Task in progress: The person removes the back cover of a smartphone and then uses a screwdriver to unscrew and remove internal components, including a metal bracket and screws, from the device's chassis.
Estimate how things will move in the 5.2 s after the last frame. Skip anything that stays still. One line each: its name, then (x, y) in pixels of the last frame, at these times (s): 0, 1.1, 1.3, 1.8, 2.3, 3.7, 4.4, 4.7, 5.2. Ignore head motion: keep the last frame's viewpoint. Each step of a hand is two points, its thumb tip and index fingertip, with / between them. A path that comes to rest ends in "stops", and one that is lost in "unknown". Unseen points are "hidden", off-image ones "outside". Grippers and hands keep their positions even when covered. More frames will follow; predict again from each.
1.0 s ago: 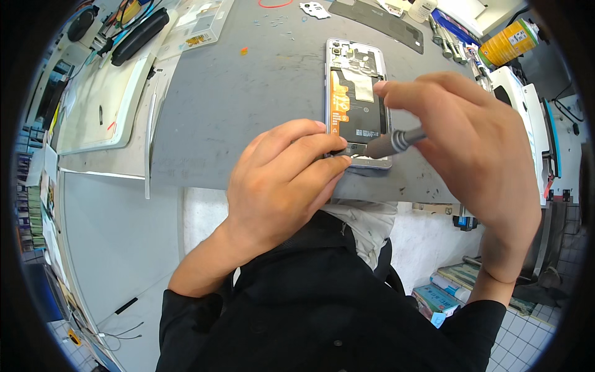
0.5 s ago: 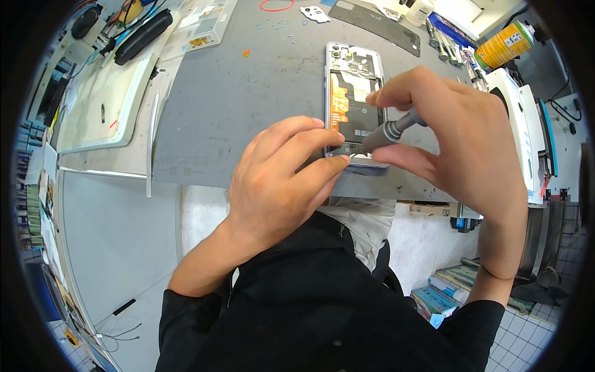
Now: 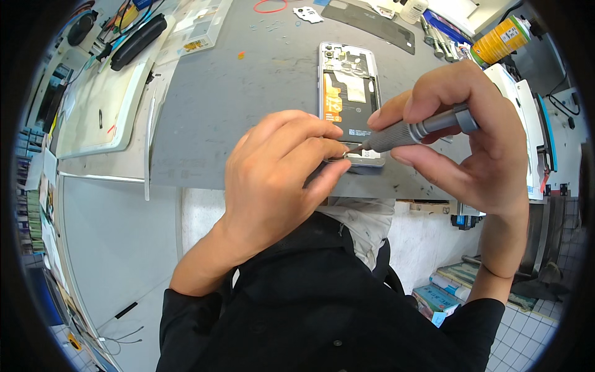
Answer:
gray precision screwdriver: (416, 132) (401, 150) (399, 141) (402, 140) (437, 130) (417, 164) (417, 150) (441, 140) (424, 123)
left hand: (329, 165)/(332, 149) (338, 165)/(345, 157) (338, 166)/(343, 159) (336, 162)/(344, 156) (339, 157)/(339, 153) (346, 172)/(349, 168) (343, 174)/(352, 168) (341, 161)/(346, 154) (335, 149)/(338, 140)
right hand: (397, 150)/(413, 108) (393, 169)/(406, 126) (407, 154)/(403, 109) (417, 144)/(407, 107) (416, 151)/(434, 103) (401, 181)/(425, 136) (416, 163)/(416, 132) (426, 157)/(432, 124) (404, 147)/(427, 93)

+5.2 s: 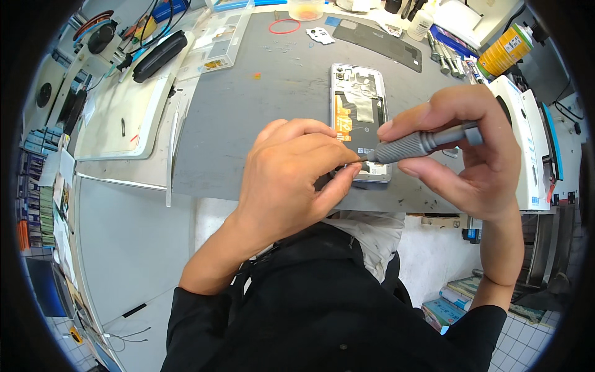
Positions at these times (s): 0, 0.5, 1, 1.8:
gray precision screwdriver: (421, 143) (447, 111) (418, 117) (427, 134)
left hand: (345, 166)/(348, 158) (286, 77)/(278, 70) (255, 37)/(254, 36) (105, 203)/(104, 186)
right hand: (406, 164)/(423, 116) (425, 124)/(440, 88) (423, 149)/(419, 139) (449, 181)/(442, 164)

